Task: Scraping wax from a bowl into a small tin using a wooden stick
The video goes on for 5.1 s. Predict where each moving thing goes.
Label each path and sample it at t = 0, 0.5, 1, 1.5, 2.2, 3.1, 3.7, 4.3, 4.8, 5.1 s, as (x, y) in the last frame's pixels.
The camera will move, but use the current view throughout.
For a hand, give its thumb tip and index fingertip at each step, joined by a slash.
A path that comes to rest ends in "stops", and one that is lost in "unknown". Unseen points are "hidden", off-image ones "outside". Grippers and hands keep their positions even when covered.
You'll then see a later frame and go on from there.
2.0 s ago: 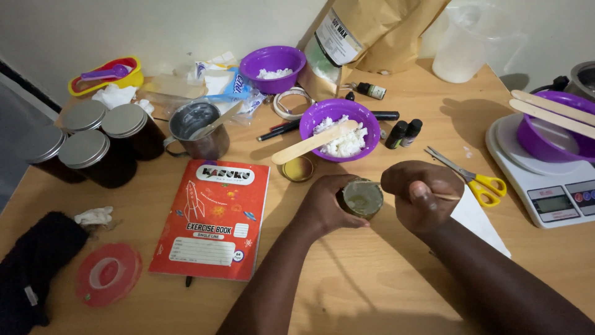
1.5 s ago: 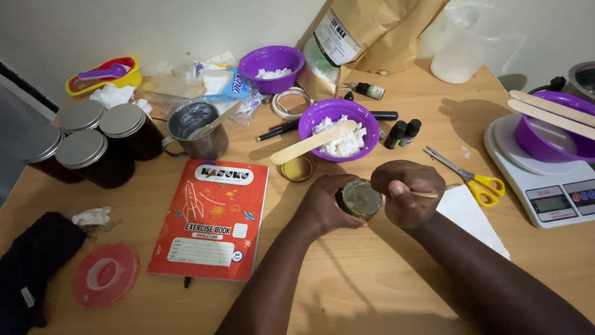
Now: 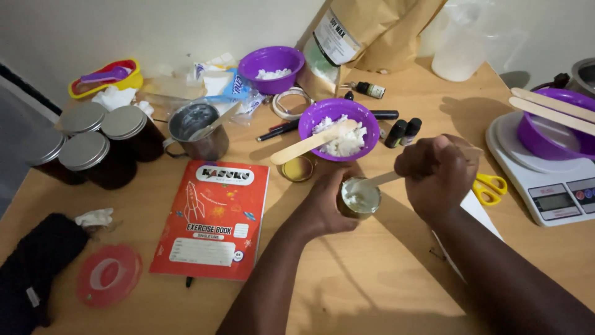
flat wooden stick: (414, 169) (412, 185) (412, 199) (398, 193) (384, 191) (371, 170) (382, 158) (396, 163) (402, 168) (410, 175)
left hand: (355, 224)/(357, 176) (364, 223)/(354, 176) (366, 221)/(363, 185) (364, 220)/(364, 189) (365, 220)/(361, 194) (365, 220)/(360, 193) (364, 222)/(358, 188) (362, 221)/(358, 180) (363, 218)/(358, 187) (371, 223)/(363, 182)
right hand: (434, 144)/(444, 170) (422, 173)/(430, 201) (408, 186)/(415, 209) (390, 177)/(391, 203) (369, 180)/(369, 195) (375, 136)/(391, 167) (381, 124)/(390, 151) (414, 122)/(420, 144) (422, 138)/(408, 158) (403, 164)/(390, 166)

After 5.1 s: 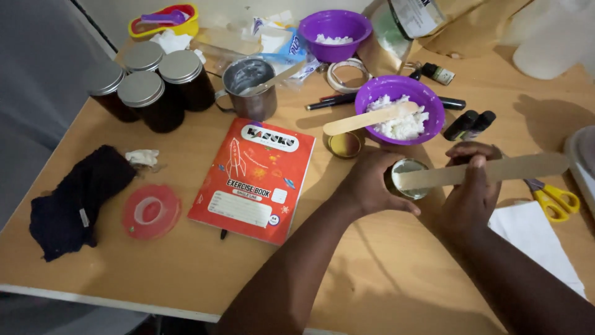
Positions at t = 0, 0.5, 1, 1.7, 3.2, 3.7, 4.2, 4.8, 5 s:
flat wooden stick: (482, 172) (480, 171) (469, 156) (487, 190) (476, 186) (481, 173) (459, 200) (481, 160) (482, 160)
left hand: (422, 216)/(420, 171) (417, 207)/(417, 162) (416, 209)/(412, 162) (418, 209)/(412, 148) (413, 200)/(410, 153) (415, 200)/(413, 158) (413, 200)/(416, 163) (414, 199)/(418, 159) (410, 205)/(406, 147)
right hand: (476, 158)/(458, 158) (475, 154)/(456, 152) (450, 144)/(442, 160) (462, 175)/(460, 166) (488, 195)/(507, 167) (505, 171)/(480, 173) (466, 203)/(452, 195) (507, 147)/(474, 158) (516, 144)/(490, 152)

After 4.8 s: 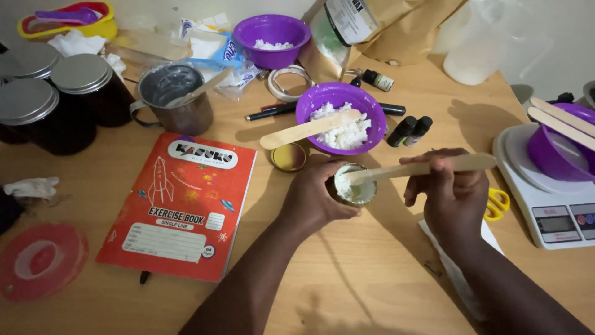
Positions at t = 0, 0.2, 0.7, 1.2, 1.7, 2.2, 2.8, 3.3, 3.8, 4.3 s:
flat wooden stick: (418, 168) (420, 168) (419, 203) (413, 186) (434, 190) (434, 193) (406, 202) (442, 181) (436, 180) (450, 212)
left hand: (359, 212)/(361, 169) (357, 218)/(349, 157) (361, 211)/(355, 172) (355, 214)/(364, 176) (365, 227)/(349, 165) (365, 224)/(356, 167) (361, 214)/(356, 177) (356, 214)/(360, 175) (357, 219)/(360, 168) (361, 215)/(359, 170)
right hand: (440, 155)/(412, 167) (449, 150)/(427, 159) (424, 206)/(417, 214) (418, 178)/(415, 189) (447, 179)/(445, 193) (444, 189)/(452, 198) (400, 201)/(406, 206) (480, 169)/(465, 179) (458, 174)/(446, 181) (463, 205)/(459, 197)

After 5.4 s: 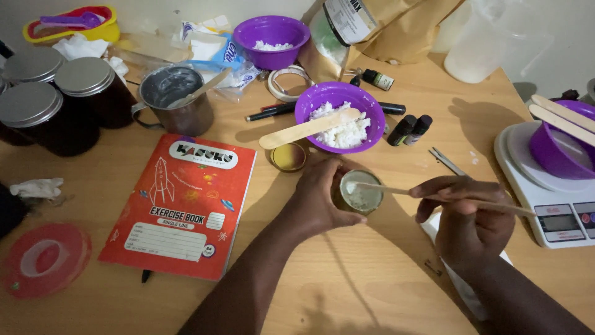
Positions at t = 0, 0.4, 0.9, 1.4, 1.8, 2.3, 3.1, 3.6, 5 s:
flat wooden stick: (439, 197) (408, 222) (407, 211) (407, 191) (415, 162) (416, 162) (416, 200) (411, 203) (431, 227)
right hand: (466, 203)/(444, 198) (411, 246)/(402, 231) (407, 218)/(397, 211) (418, 195)/(400, 190) (436, 154)/(413, 155) (438, 144)/(422, 150) (429, 211)/(420, 215) (403, 206)/(400, 201) (433, 225)/(422, 218)

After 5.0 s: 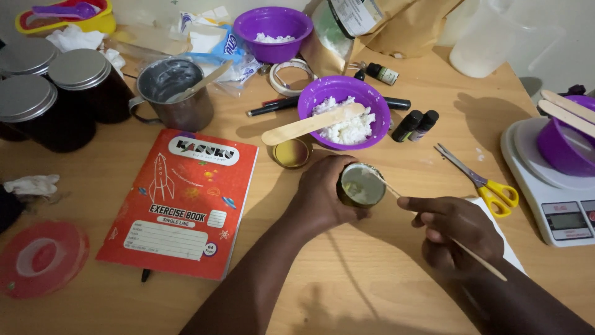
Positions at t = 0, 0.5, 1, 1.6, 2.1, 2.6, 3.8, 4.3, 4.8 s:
small round metal tin: (361, 186) (360, 187) (363, 188) (362, 184) (360, 184) (367, 185) (369, 190) (359, 167) (360, 171)
flat wooden stick: (437, 225) (415, 227) (423, 199) (422, 224) (393, 218) (439, 173) (450, 185) (437, 209) (457, 210)
left hand: (369, 217)/(360, 166) (371, 220)/(359, 166) (368, 214)/(363, 169) (374, 218)/(359, 169) (371, 212)/(361, 176) (381, 230)/(358, 165) (368, 214)/(378, 175) (353, 183)/(349, 135) (342, 185)/(360, 142)
right hand: (440, 222)/(429, 215) (409, 230)/(416, 235) (422, 200)/(408, 199) (419, 232)/(416, 228) (392, 227)/(377, 222) (457, 166)/(436, 167) (463, 185)/(446, 178) (451, 231)/(431, 210) (461, 221)/(445, 198)

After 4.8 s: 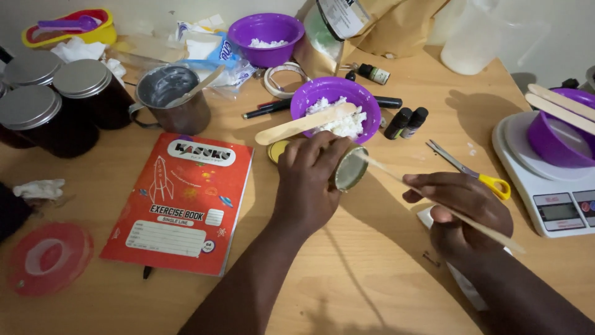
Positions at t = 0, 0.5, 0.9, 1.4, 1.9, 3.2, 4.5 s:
small round metal tin: (349, 168) (358, 177) (343, 159) (331, 148) (349, 159) (359, 192) (359, 192)
flat wooden stick: (437, 201) (447, 159) (416, 167) (416, 160) (430, 153) (420, 125) (409, 141)
left hand: (333, 183)/(348, 140) (344, 192)/(361, 149) (334, 179)/(339, 132) (342, 166)/(314, 126) (374, 179)/(332, 136) (286, 132)/(300, 137) (280, 131)/(285, 131)
right hand: (440, 212)/(426, 191) (458, 147)/(430, 150) (434, 157)/(409, 159) (443, 150)/(418, 151) (464, 145)/(433, 146) (444, 143)/(433, 122) (416, 150)/(412, 141)

